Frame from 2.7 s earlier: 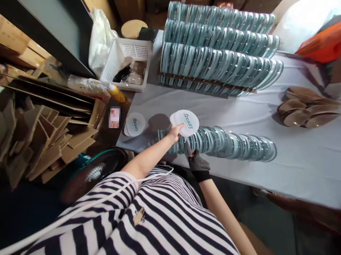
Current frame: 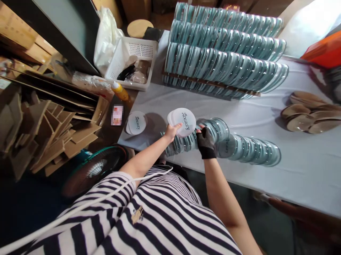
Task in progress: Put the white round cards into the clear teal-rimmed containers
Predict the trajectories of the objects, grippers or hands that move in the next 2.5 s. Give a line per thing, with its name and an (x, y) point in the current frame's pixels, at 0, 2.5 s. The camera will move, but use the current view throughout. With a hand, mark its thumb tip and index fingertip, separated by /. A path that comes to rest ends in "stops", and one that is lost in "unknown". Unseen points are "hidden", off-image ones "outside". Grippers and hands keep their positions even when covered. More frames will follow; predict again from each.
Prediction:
stack of white round cards: (182, 122) (131, 123)
row of clear teal-rimmed containers: (195, 138) (194, 130)
left hand: (182, 124)/(178, 118) (138, 125)/(122, 117)
right hand: (194, 132)/(195, 129) (162, 144)/(168, 148)

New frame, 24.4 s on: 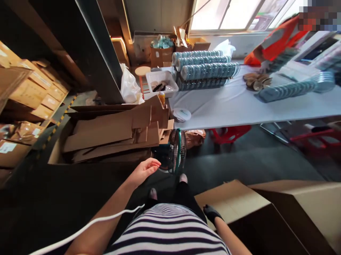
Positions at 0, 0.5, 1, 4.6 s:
left hand: (157, 166)/(158, 168) (238, 139)/(234, 140) (219, 95)/(213, 96) (212, 180)/(204, 174)

